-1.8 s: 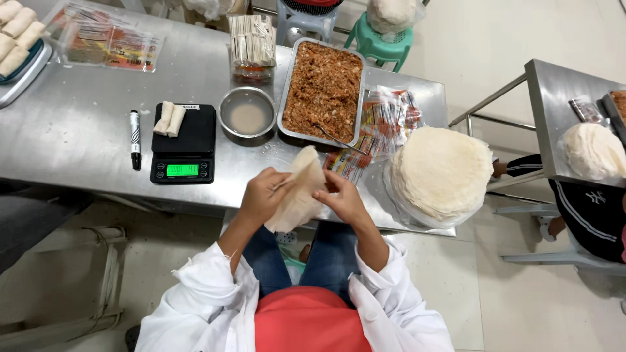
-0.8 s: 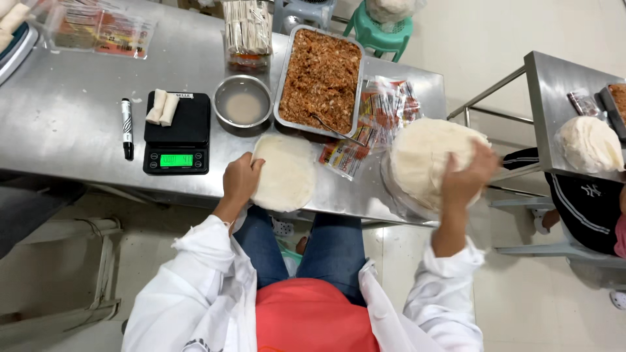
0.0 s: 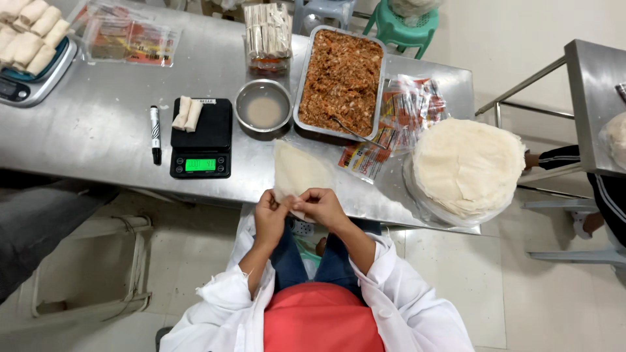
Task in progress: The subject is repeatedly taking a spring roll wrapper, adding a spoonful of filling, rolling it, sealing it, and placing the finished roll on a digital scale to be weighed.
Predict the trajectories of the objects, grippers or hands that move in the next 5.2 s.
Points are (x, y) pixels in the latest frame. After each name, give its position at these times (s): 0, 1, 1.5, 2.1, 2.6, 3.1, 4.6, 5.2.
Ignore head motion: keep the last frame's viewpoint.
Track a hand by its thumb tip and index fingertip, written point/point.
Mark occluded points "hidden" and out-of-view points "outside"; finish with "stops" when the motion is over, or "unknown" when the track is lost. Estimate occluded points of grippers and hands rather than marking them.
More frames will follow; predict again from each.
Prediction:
spring roll wrapper: (299, 176) (312, 186) (317, 175) (308, 170) (303, 165) (299, 166) (292, 188) (295, 177)
left hand: (292, 197)/(284, 192) (291, 178)/(296, 170) (288, 159)/(290, 167) (284, 188)/(272, 172) (296, 189)/(280, 169) (278, 183)/(283, 180) (260, 167)/(264, 170) (263, 173)/(262, 172)
right hand: (295, 203)/(299, 202) (325, 176)/(325, 167) (382, 150)/(381, 153) (357, 180)/(360, 168) (298, 192)/(296, 176) (307, 175)/(300, 165) (333, 166)/(331, 164) (493, 152)/(502, 155)

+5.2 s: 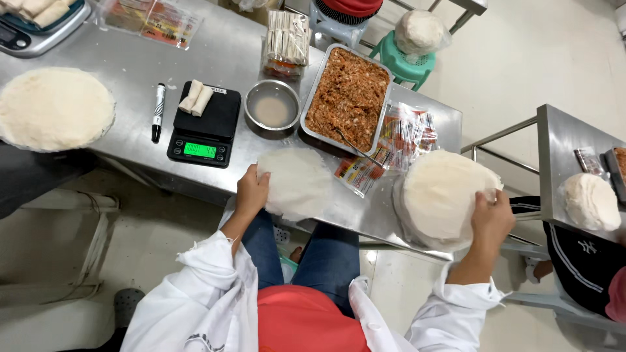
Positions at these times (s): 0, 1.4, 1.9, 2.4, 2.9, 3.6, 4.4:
metal fork: (359, 151) (359, 151) (362, 142) (355, 146) (337, 174) (363, 154) (363, 154)
left hand: (265, 173)/(264, 172) (288, 180)/(289, 167) (329, 207)/(317, 164) (295, 218)/(303, 210) (294, 215)/(294, 214) (301, 200)/(300, 199) (291, 198)/(290, 192)
right hand: (480, 190)/(487, 194) (308, 179)/(321, 160) (372, 150)/(373, 148) (366, 157)/(368, 154) (357, 185)/(357, 184) (321, 195)/(319, 192) (294, 201)/(293, 193)

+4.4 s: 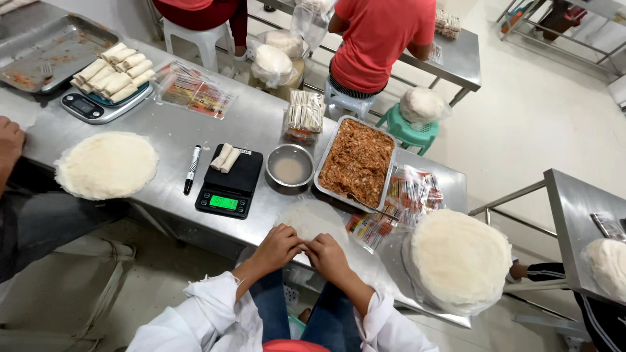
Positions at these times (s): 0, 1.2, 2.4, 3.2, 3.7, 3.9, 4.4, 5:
spring roll wrapper: (311, 227) (321, 232) (306, 230) (308, 225) (293, 238) (295, 237) (291, 241) (300, 231)
left hand: (303, 247)/(302, 242) (304, 242)/(310, 239) (304, 245)/(298, 234) (306, 231)/(304, 223) (293, 236)/(295, 229) (291, 236)/(294, 225) (282, 244)/(288, 237) (304, 251)/(303, 216)
right hand: (306, 250)/(304, 243) (340, 246)/(341, 242) (308, 239)/(306, 216) (308, 228)/(305, 208) (296, 237)/(295, 218) (287, 204)/(295, 180) (309, 235)/(297, 229) (314, 235)/(310, 212)

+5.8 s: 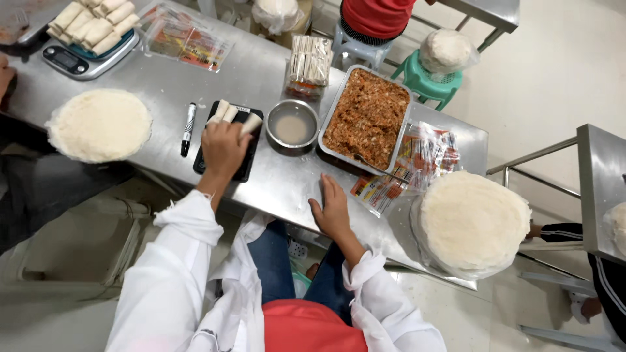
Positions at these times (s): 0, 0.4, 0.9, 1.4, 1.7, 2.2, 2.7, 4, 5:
spring roll wrapper: (250, 124) (238, 114) (236, 123) stops
spring roll wrapper: (472, 221) (472, 221) (472, 221) (476, 220) (398, 207) (316, 212) (325, 201) stops
metal fork: (380, 170) (380, 170) (380, 170) (380, 170) (380, 170) (380, 170) (380, 170) (372, 163) (345, 211)
left hand: (250, 142)/(241, 132) (241, 124)/(215, 96) (294, 157)/(267, 117) (324, 192)/(323, 183) (345, 207)/(337, 177) (312, 187)/(302, 179) (303, 183)/(298, 169) (318, 234)/(322, 221) (314, 221)/(314, 220)
right hand: (309, 200)/(322, 173) (314, 197)/(321, 176) (309, 265)/(309, 236) (445, 235)/(451, 235) (414, 218)/(405, 211) (349, 242)/(345, 244) (344, 179)/(344, 168) (382, 169)/(383, 165) (363, 222)/(359, 215)

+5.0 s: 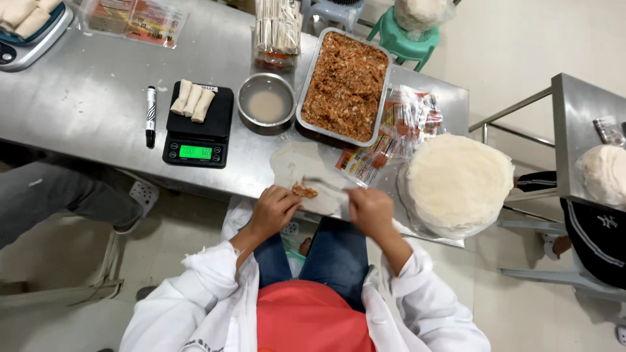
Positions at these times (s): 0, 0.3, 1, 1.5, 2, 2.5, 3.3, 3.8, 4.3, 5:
spring roll wrapper: (306, 177) (318, 172) (304, 166) (306, 164) (305, 174) (300, 171) (301, 171) (299, 168) (302, 167) (286, 187)
metal fork: (331, 187) (351, 129) (361, 137) stops
left hand: (300, 201)/(300, 200) (308, 175)/(306, 165) (296, 178)/(290, 174) (297, 180)/(304, 172) (306, 194)/(308, 192) (301, 195)/(302, 177) (302, 186)/(302, 180) (297, 178)/(293, 175) (301, 174)/(297, 163) (279, 186)/(280, 179)
right hand: (350, 196)/(345, 189) (355, 145)/(356, 139) (306, 185)/(304, 174) (305, 186)/(299, 179) (313, 186)/(311, 179) (310, 182)/(302, 162) (306, 191)/(304, 176) (304, 184)/(296, 163) (304, 173)/(298, 151) (274, 153)/(275, 123)

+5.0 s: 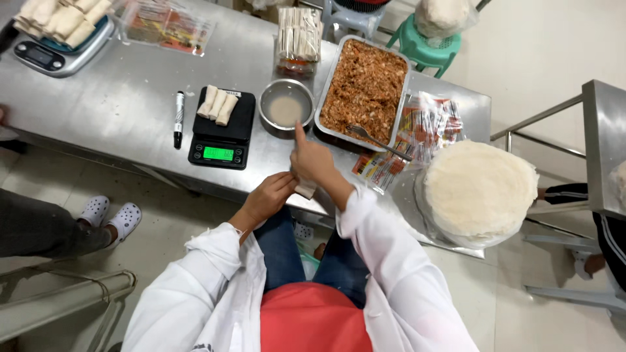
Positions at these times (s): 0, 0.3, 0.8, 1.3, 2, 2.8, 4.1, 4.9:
spring roll wrapper: (304, 189) (301, 186) (302, 184) (302, 176) (238, 111) stops
spring roll wrapper: (480, 189) (480, 189) (480, 189) (480, 189) (480, 189) (485, 185) (322, 184) (323, 183)
left hand: (297, 187)/(299, 181) (294, 190)/(298, 180) (302, 209)/(302, 182) (297, 180)/(299, 169) (244, 127)/(232, 115) (292, 144)/(250, 100) (312, 162)/(312, 164) (314, 182)/(315, 175)
right hand: (293, 155)/(296, 126) (316, 146)/(305, 130) (308, 178)/(296, 171) (308, 188)/(306, 166) (347, 188)/(359, 165) (435, 199)/(450, 186) (314, 184)/(318, 169) (345, 171)/(348, 149)

